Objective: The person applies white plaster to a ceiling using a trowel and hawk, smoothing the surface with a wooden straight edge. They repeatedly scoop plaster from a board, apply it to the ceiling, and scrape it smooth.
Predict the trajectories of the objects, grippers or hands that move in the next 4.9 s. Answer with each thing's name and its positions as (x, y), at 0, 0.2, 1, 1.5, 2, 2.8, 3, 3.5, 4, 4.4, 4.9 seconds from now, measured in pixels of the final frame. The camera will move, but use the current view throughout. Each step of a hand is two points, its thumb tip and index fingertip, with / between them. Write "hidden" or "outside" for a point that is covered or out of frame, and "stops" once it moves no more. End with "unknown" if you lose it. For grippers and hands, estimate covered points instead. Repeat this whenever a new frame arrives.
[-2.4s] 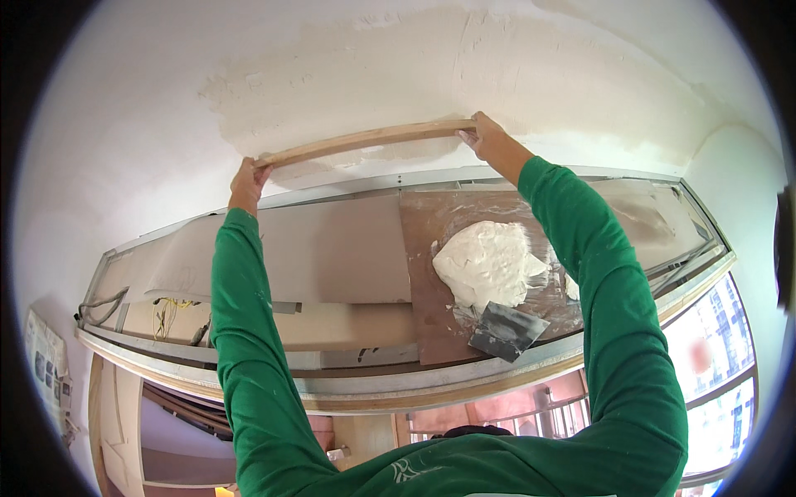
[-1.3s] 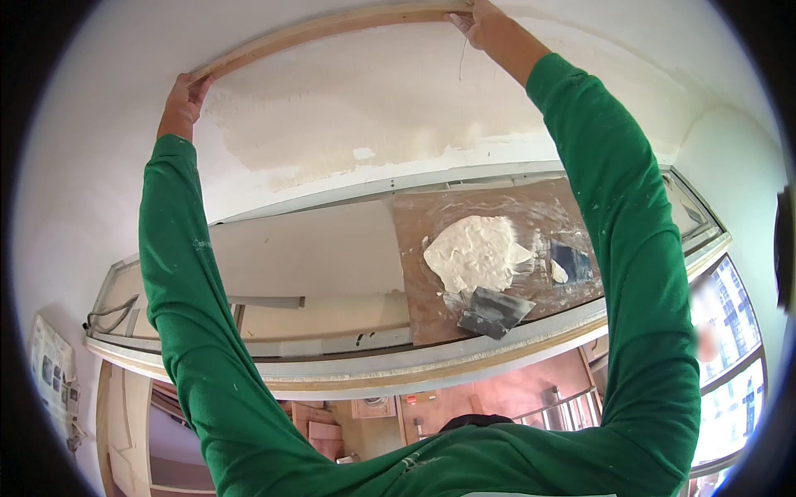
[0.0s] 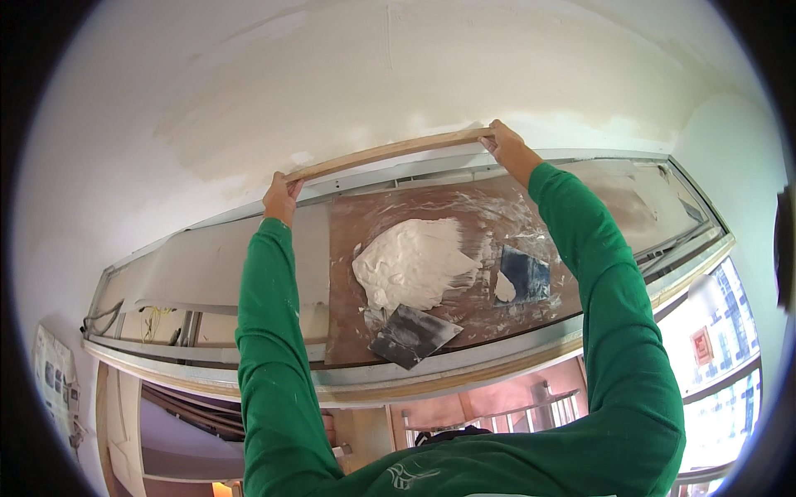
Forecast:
wooden straight edge: (388, 150) (379, 134) (362, 36) (358, 19) (376, 183) (220, 209) (195, 240) (176, 205) (469, 101) (543, 111) (571, 114)
dark blue plaster scraper: (522, 276) (522, 276) (522, 276) (522, 276) (522, 276) (516, 268) (509, 267) (551, 188) (580, 160) (604, 147) (718, 51)
left hand: (281, 171)/(287, 176) (269, 157)/(274, 164) (225, 72)/(234, 78) (183, 89)/(194, 90) (174, 200)/(190, 187) (29, 210)/(44, 192) unknown
right hand: (493, 121)/(490, 127) (483, 109)/(483, 111) (491, 19)/(496, 20) (554, 15)/(541, 19) (565, 196)/(544, 190) (539, 291)/(549, 262) (539, 291)/(551, 267) (569, 191)/(565, 189) (596, 164)/(590, 159) (620, 153)/(615, 144) unknown

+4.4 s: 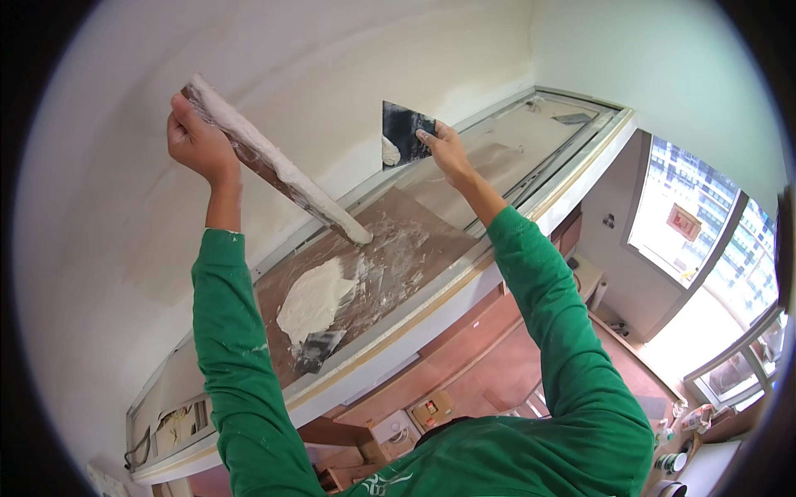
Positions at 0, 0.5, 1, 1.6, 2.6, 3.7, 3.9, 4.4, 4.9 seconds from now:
wooden straight edge: (280, 170) (297, 157) (301, 156) (302, 160) (294, 167) (300, 197) (269, 200) (234, 226) (202, 314)
dark blue plaster scraper: (405, 134) (322, 19) (268, 24) (263, 34) (325, 182) (395, 256) (384, 235) (354, 174) (387, 221)
left hand: (178, 99)/(200, 99) (207, 70)/(228, 70) (204, 71)/(231, 71) (205, 67)/(235, 68) (190, 66)/(219, 75) (156, 123)/(179, 125) (136, 164)/(156, 154) (102, 242)/(114, 215) (118, 361)/(117, 361)
right hand: (418, 129)/(413, 124) outside outside outside (344, 162)/(338, 157) (423, 250)/(421, 249) (428, 233)/(428, 233) (379, 156)/(370, 148) (392, 203)/(394, 205)

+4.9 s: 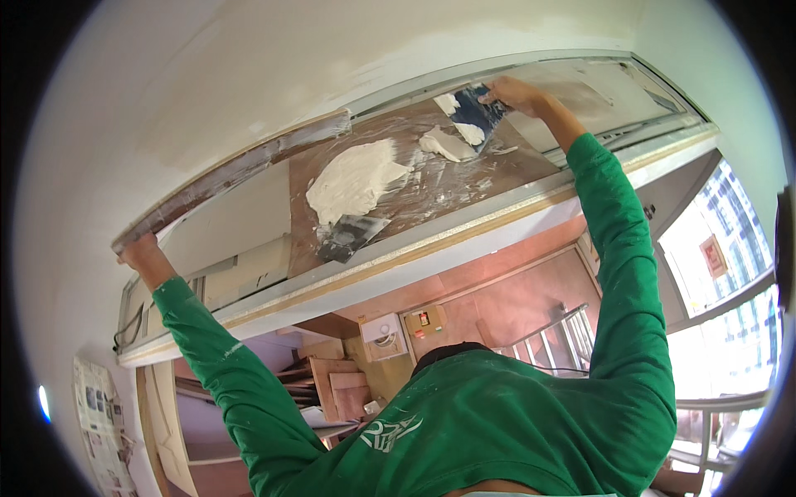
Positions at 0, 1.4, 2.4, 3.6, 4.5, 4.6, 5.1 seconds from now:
wooden straight edge: (230, 171) (280, 193) (256, 198) stops
dark blue plaster scraper: (470, 114) (496, 107) (418, 152) (399, 88) (399, 94) (417, 71) (408, 99)
gray-black plaster scraper: (351, 237) (351, 237) (353, 229) (347, 152) (347, 144) (351, 147) (312, 123)
left hand: (125, 222)/(125, 222) (206, 245)/(211, 233) (344, 245)/(322, 240) (322, 160)/(330, 156) (319, 146)/(337, 139) (324, 145)/(341, 140) (273, 141)/(290, 127)
right hand: (481, 98)/(481, 102) (508, 95)/(506, 98) (418, 141)/(417, 139) (419, 93)/(408, 86) (429, 99)/(408, 86) (435, 79)/(430, 74) (433, 93)/(425, 98)

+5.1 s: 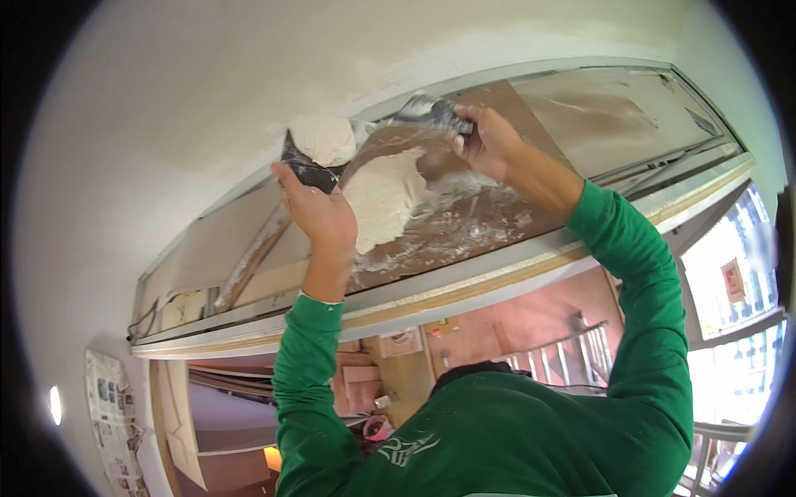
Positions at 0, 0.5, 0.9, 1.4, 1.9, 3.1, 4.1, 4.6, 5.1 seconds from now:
dark blue plaster scraper: (429, 116) (435, 175) (603, 175) (663, 371) hidden (635, 139) (636, 148) (698, 71) (678, 11)
gray-black plaster scraper: (317, 154) (347, 166) (343, 172) (338, 179) hidden hidden hidden hidden hidden
left hand: (273, 172)/(293, 151) (374, 224)/(374, 168) (364, 251)/(372, 203) (328, 251)/(340, 204) (544, 228)/(558, 199) (477, 262)/(481, 215) (482, 215)/(468, 184) (436, 225)/(413, 210) (414, 266)/(390, 257)
right hand: (458, 109)/(449, 114) (466, 145)/(446, 145) (626, 196)/(618, 189) (674, 401)/(672, 392) (678, 133)/(670, 137) (656, 136)/(649, 135) (654, 140)/(644, 135) (710, 79)/(703, 72) (690, 17)/(684, 14)

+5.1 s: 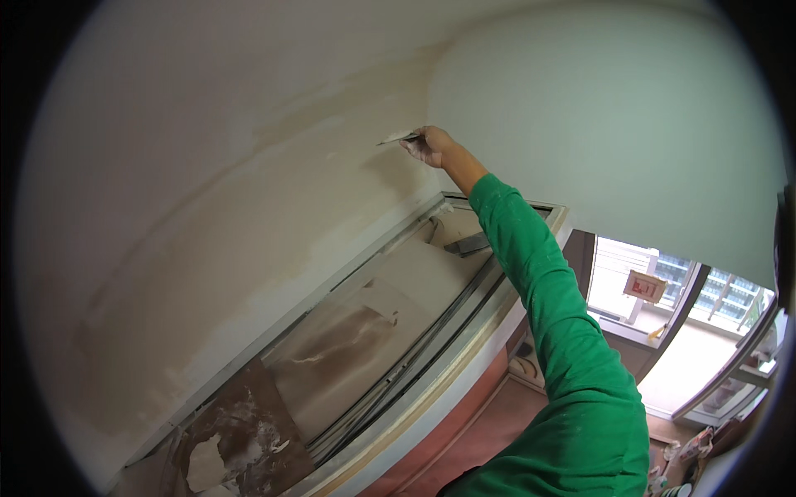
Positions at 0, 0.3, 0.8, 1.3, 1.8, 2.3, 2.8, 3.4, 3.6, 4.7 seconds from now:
dark blue plaster scraper: (400, 138) (404, 107) (464, 59) (449, 50) (354, 99) (259, 411) (221, 449) (188, 400) (172, 415) (228, 456)
gray-black plaster scraper: hidden hidden hidden hidden hidden outside outside (194, 476) (203, 451) hidden
left hand: outside outside outside outside outside outside outside (173, 482)/(183, 471) (179, 455)/(193, 445) (218, 478)/(195, 449)
right hand: (416, 130)/(409, 133) (417, 99)/(409, 102) (453, 73)/(464, 62) (437, 63)/(453, 52) (352, 121)/(364, 102) (284, 378)/(255, 398) (224, 427)/(218, 447) (201, 403)/(197, 397) (194, 423)/(180, 413) (243, 442)/(226, 439)

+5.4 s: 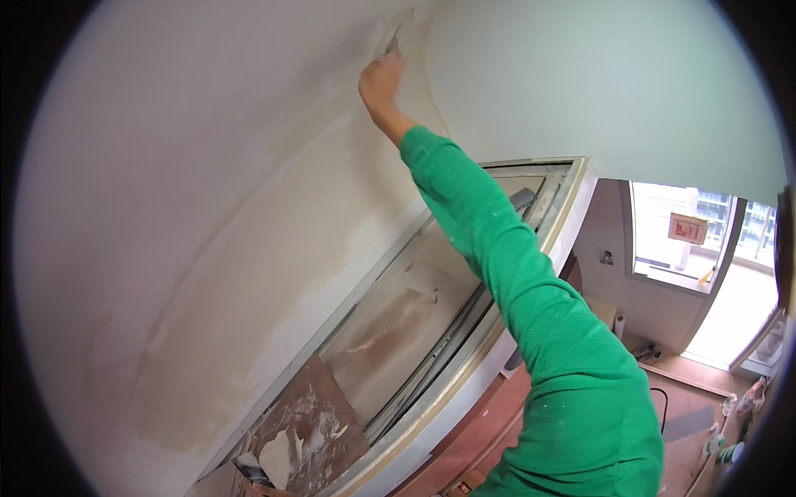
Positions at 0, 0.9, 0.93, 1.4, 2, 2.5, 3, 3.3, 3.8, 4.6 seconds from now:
dark blue plaster scraper: (396, 36) (270, 429) (268, 432) (290, 433) (253, 399) (262, 429) (272, 466) (289, 463) (368, 119) (230, 253)
gray-black plaster scraper: (252, 470) outside outside outside (263, 463) (272, 447) (232, 469) (268, 447) (263, 475) (263, 487)
left hand: (273, 470)/(255, 464) outside outside outside (246, 476)/(253, 464) (248, 449)/(256, 436) (238, 492)/(224, 481) (282, 481)/(263, 456) (264, 491)/(256, 484) outside/(253, 492)
right hand: (377, 59)/(393, 42) (285, 399)/(263, 425) (280, 402)/(261, 427) (294, 415)/(289, 434) (266, 399)/(259, 393) (292, 415)/(259, 425) (287, 453)/(277, 457) (305, 443)/(288, 446) (367, 138)/(366, 125) (256, 269)/(236, 248)

